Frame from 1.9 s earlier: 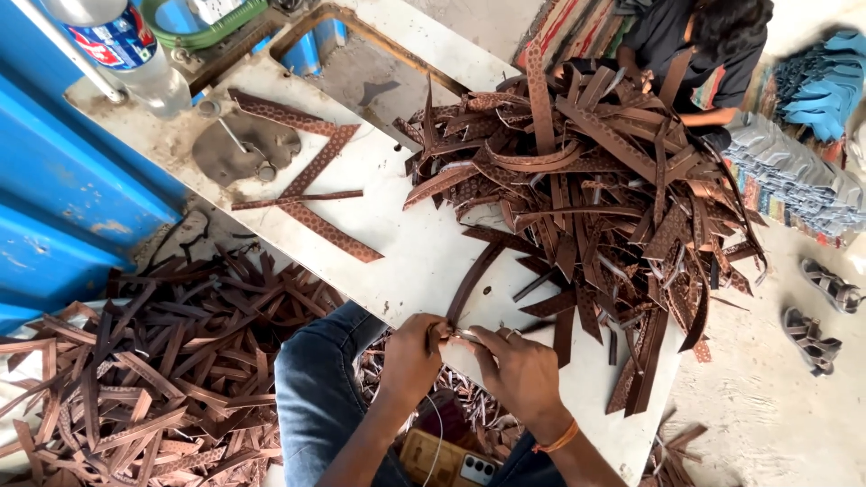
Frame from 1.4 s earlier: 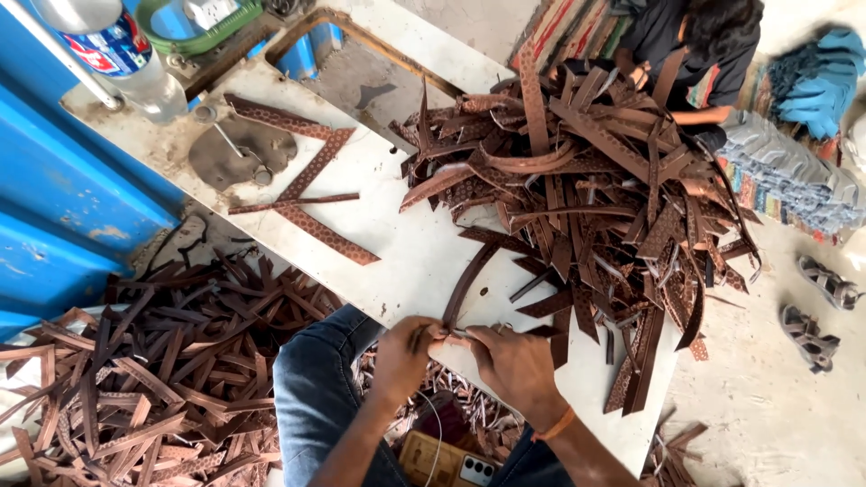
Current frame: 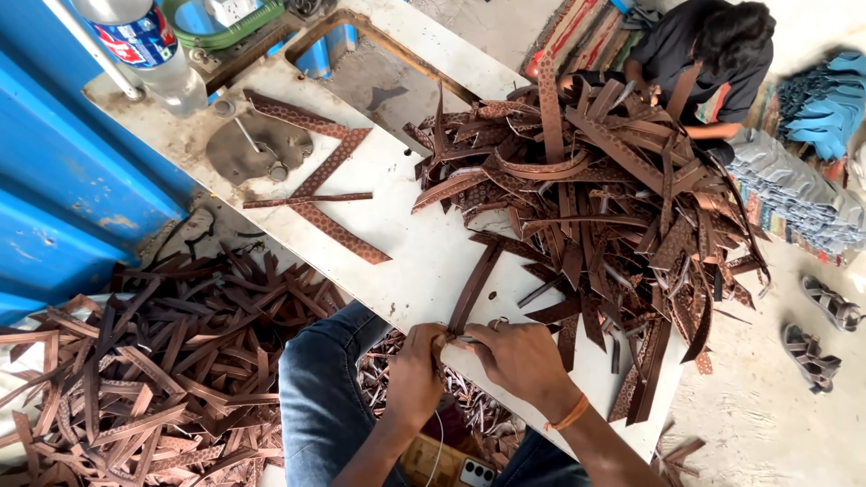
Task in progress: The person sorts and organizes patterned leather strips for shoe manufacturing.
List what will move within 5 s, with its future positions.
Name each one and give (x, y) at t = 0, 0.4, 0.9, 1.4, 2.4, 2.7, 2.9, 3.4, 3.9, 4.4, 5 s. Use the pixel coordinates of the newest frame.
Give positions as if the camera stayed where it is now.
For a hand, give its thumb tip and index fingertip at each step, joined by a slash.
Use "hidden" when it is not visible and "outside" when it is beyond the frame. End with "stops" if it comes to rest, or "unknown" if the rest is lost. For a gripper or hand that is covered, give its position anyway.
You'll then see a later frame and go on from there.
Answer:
brown V-shaped leather strap: (451, 333) (450, 333) (447, 333) (444, 333) (357, 327) hidden hidden hidden hidden hidden hidden
brown V-shaped leather strap: hidden hidden hidden hidden hidden hidden hidden (455, 326) (438, 314) stops
red-handled thread snips: (468, 341) (471, 341) (470, 341) (473, 338) (588, 248) (625, 220) (649, 201) (486, 400) (512, 347) (511, 339) (490, 323)
left hand: (436, 338)/(436, 333) (432, 337)/(432, 332) (424, 331)/(428, 332) (417, 332)/(425, 334) (387, 389)/(382, 386) (405, 393)/(406, 386) (414, 375)/(415, 370) (455, 333)/(463, 334) (436, 313)/(416, 314) (442, 315)/(429, 303) (435, 319)/(441, 311)
right hand: (471, 346)/(469, 331) (468, 345)/(469, 331) (465, 348)/(466, 331) (462, 345)/(463, 329) (367, 379)/(354, 343) (553, 225)/(564, 206) (629, 210)/(663, 191) (473, 388)/(479, 375) (505, 350)/(508, 318) (496, 348)/(499, 323) (472, 324)/(473, 319)

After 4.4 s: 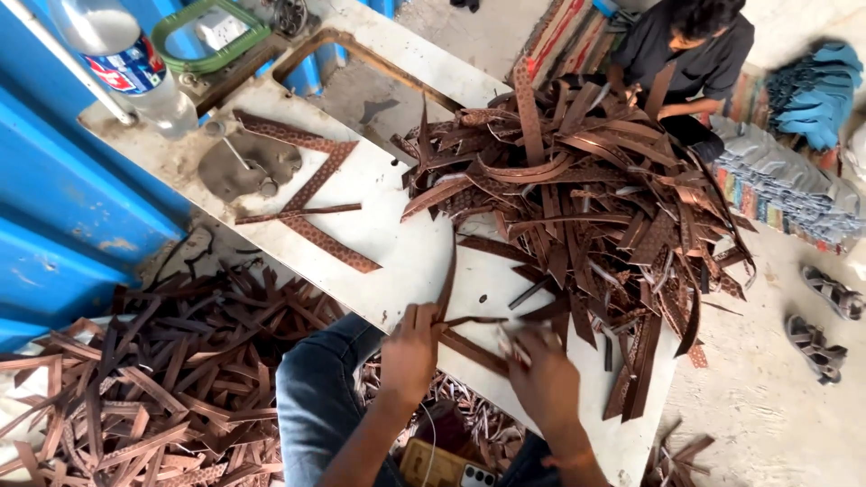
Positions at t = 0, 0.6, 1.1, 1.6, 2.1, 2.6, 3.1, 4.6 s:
brown V-shaped leather strap: (442, 326) (447, 323) (461, 332) (459, 332) (457, 330) (458, 331) (463, 337) (463, 342)
red-handled thread snips: (514, 346) (493, 330) (500, 350) (478, 341) (478, 338) (476, 337) (480, 345) (515, 352)
left hand: (444, 325)/(431, 312) (437, 329)/(443, 320) (448, 344)/(457, 333) (450, 345)/(455, 336) (448, 334)/(451, 332) (447, 342)/(452, 332) (451, 346)/(456, 336) (454, 347)/(450, 351)
right hand: (499, 355)/(502, 330) (474, 332)/(475, 327) (482, 350)/(491, 322) (484, 349)/(479, 336) (482, 347)/(481, 333) (480, 348)/(478, 329) (492, 353)/(488, 340) (487, 350)/(503, 331)

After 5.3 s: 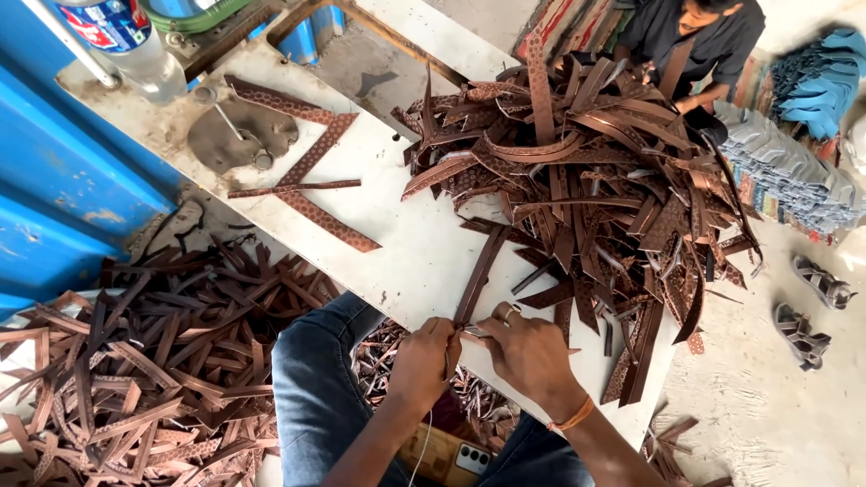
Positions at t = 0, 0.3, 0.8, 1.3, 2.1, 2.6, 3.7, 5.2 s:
red-handled thread snips: (478, 333) (482, 336) (479, 334) (480, 339) (476, 332) (475, 338) (470, 334) (513, 350)
left hand: (454, 336)/(446, 339) (448, 343)/(447, 340) (452, 336)/(447, 338) (452, 338)/(447, 337) (449, 341)/(437, 336) (452, 341)/(437, 339) (443, 341)/(431, 336) (351, 338)/(352, 339)
right hand: (488, 337)/(483, 329) (492, 339)/(484, 326) (488, 338)/(486, 331) (478, 346)/(483, 334) (481, 338)/(482, 333) (480, 346)/(482, 333) (471, 342)/(472, 328) (498, 359)/(503, 341)

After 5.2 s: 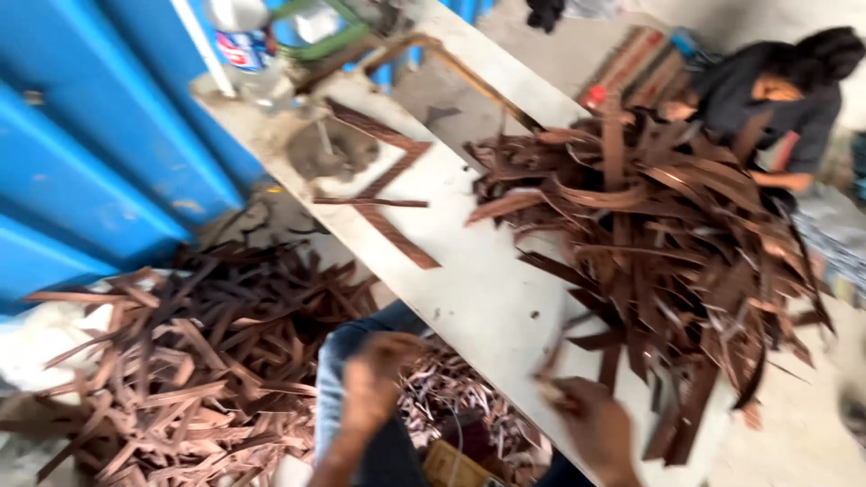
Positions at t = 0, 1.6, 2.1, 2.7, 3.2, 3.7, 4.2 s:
smartphone in tan case: (457, 469) hidden hidden (544, 464) (549, 447) (550, 447) (556, 448)

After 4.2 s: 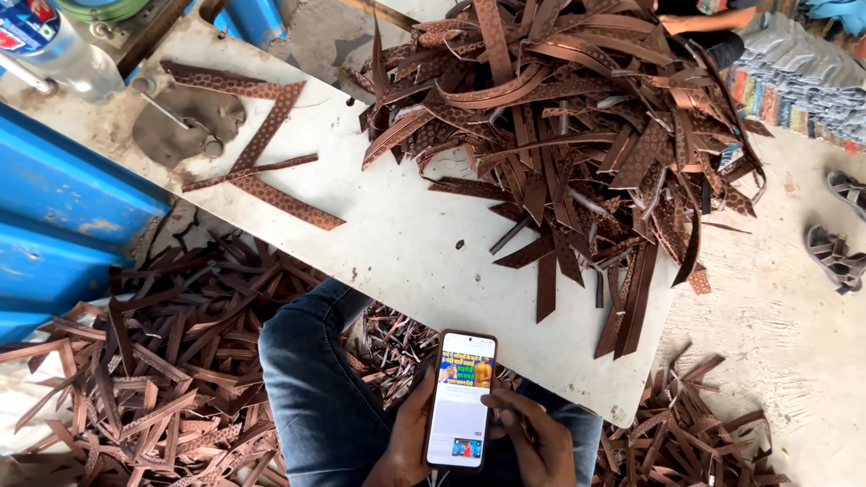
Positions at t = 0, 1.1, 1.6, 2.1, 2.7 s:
smartphone in tan case: (461, 399) (459, 399) (459, 405) (454, 408) (442, 392)
left hand: (426, 368)/(479, 369) (428, 371)/(468, 376) (430, 373)/(480, 377) (430, 385)/(468, 384) (453, 424)/(436, 357)
right hand: (509, 415)/(500, 393) (500, 421)/(487, 398) (516, 410)/(508, 390) (501, 422)/(491, 402) (539, 401)/(531, 383)

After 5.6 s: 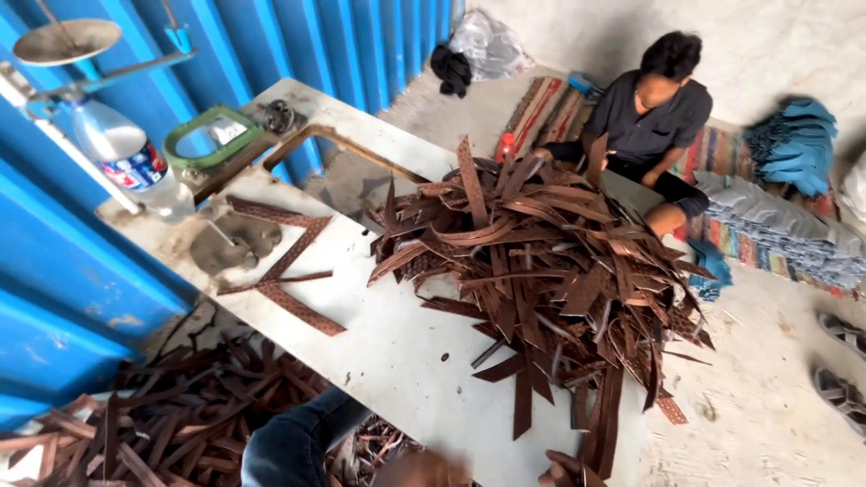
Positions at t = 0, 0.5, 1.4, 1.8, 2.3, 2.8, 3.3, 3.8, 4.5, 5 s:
brown V-shaped leather strap: hidden (470, 253) (447, 439) (364, 386) (388, 395) (404, 397) (406, 389) stops
red-handled thread snips: hidden hidden hidden hidden (467, 418) (442, 387) (438, 406) (435, 405) (420, 393) (423, 395)
right hand: (556, 457)/(553, 454) (550, 440)/(544, 438) (475, 460)/(465, 436) (441, 423)/(440, 396) (463, 422)/(452, 391) (444, 392)/(445, 375) (414, 403)/(415, 400) (419, 414)/(425, 382) (426, 402)/(423, 383) (424, 402)/(423, 387)

